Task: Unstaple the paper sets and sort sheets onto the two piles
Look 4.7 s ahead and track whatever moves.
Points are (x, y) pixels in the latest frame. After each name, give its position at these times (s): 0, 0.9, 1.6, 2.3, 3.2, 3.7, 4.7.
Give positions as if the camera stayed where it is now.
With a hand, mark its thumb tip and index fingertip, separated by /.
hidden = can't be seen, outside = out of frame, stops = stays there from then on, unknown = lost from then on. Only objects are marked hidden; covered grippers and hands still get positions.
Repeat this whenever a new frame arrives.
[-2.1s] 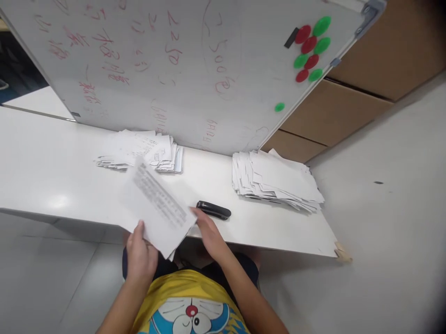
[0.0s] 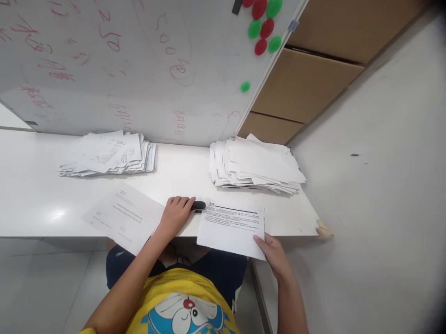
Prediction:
paper set with dense printed text: (232, 229) (231, 228) (232, 226) (261, 163) (258, 161) stops
paper set with title page and handwritten sheet: (125, 216) (125, 216) (125, 216) (121, 219) (151, 238) (150, 242) (154, 239)
left hand: (192, 208)/(195, 199) (191, 208)/(195, 199) (192, 216)/(206, 201) (145, 238)/(147, 217) (118, 174)/(117, 166) (103, 179)/(109, 171) (158, 277)/(166, 271)
right hand: (254, 234)/(248, 230) (253, 228)/(247, 222) (250, 223)/(242, 219) (273, 164)/(277, 153) (176, 227)/(175, 222) (174, 231)/(174, 225) (189, 225)/(180, 222)

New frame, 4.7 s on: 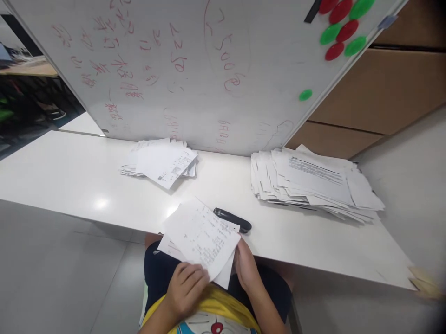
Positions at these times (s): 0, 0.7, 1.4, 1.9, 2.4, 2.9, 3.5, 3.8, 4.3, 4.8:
black stapler: (233, 220) (233, 220) (233, 220) (233, 220) (233, 220) (233, 220) (233, 210) stops
paper set with title page and handwritten sheet: (201, 240) (205, 222) (265, 271) (287, 266) (291, 267) (299, 268) (289, 260) (281, 245) stops
left hand: (203, 281)/(212, 277) (173, 221)/(158, 199) (201, 260)/(202, 240) (237, 234)/(229, 217) (242, 243)/(238, 225) (236, 246)/(251, 224) (235, 215)/(236, 205) (236, 213)/(235, 203) (237, 215)/(240, 203) (241, 217)/(250, 205)
right hand: (235, 233)/(224, 228) (229, 234)/(225, 225) (289, 271)/(288, 265) (320, 279)/(313, 263) (323, 276)/(315, 265) (325, 279)/(320, 268) (322, 272)/(317, 262) (313, 256)/(307, 246) (310, 252)/(303, 243) (305, 245)/(299, 238)

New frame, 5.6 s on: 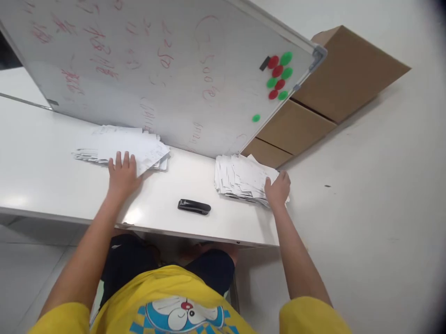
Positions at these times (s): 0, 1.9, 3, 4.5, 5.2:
paper set with printed form and blank back: (132, 151) (193, 234) (182, 217) (182, 217) (204, 215)
left hand: (144, 172)/(141, 160) (140, 159)/(141, 160) unknown
right hand: (269, 177)/(281, 170) (201, 253)/(200, 239) (190, 238)/(187, 232) (210, 211)/(210, 203) (226, 227)/(222, 223)

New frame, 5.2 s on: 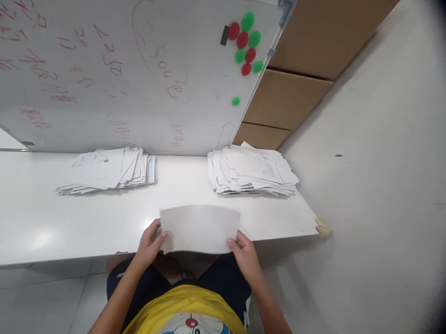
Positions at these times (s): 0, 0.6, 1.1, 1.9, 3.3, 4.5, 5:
paper set with printed form and blank back: (200, 228) (235, 240) (229, 237) (254, 223) (258, 163) stops
white paper set with faint table print: hidden hidden hidden hidden hidden (145, 218) (166, 232)
left hand: (166, 229)/(168, 222) (201, 218)/(203, 208) (219, 189)/(219, 179) (164, 208)/(168, 198) (137, 205)/(137, 194) (130, 240)/(139, 248) (136, 254)/(140, 244)
right hand: (227, 236)/(223, 231) (259, 250)/(256, 243) (255, 247)/(252, 238) (283, 222)/(284, 217) (278, 189)/(286, 189) (172, 269)/(167, 264) (190, 251)/(192, 233)

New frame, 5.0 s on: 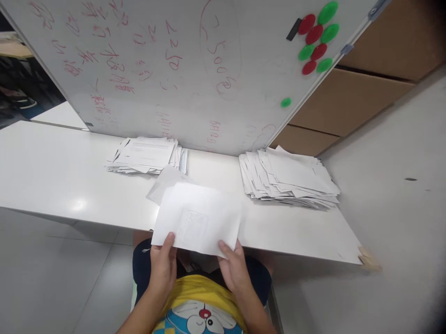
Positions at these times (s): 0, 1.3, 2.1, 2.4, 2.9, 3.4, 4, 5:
black stapler: (221, 212) (221, 212) (221, 206) (222, 206) (215, 203) (221, 209) stops
white paper set with faint table print: (198, 218) (255, 232) (259, 243) (258, 243) (256, 228) (312, 195) (301, 168) (301, 168)
white paper set with blank back: (167, 186) (167, 186) (167, 186) (167, 186) (167, 186) (167, 186) (177, 191) (222, 276)
left hand: (172, 231)/(173, 223) (219, 243)/(227, 228) (226, 210)/(223, 202) (231, 211)/(230, 199) (244, 192)/(253, 180) (189, 222)/(199, 211) (158, 200)/(141, 189) (165, 226)/(165, 227)
right hand: (220, 240)/(220, 224) (273, 238)/(271, 232) (290, 253)/(287, 246) (289, 252)/(286, 244) (287, 240)/(282, 233) (349, 199)/(344, 195) (322, 182)/(317, 173) (230, 242)/(217, 230)

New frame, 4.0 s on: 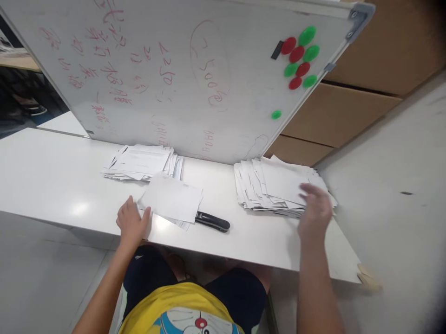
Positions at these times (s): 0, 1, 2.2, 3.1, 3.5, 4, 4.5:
white paper set with blank back: (171, 199) (206, 292) (254, 236) (255, 248) (252, 251) (258, 245) (292, 181)
left hand: (149, 209)/(134, 197) (151, 237)/(151, 237) (201, 236)/(209, 226) (218, 222)/(223, 213) (242, 209)/(245, 201) (232, 213)/(234, 204) (201, 230)/(203, 223)
right hand: (310, 196)/(306, 187) (212, 256)/(202, 243) (273, 253)/(269, 251) (279, 262)/(273, 259) (277, 262)/(270, 258) (293, 253)/(286, 252) (323, 184)/(329, 182)

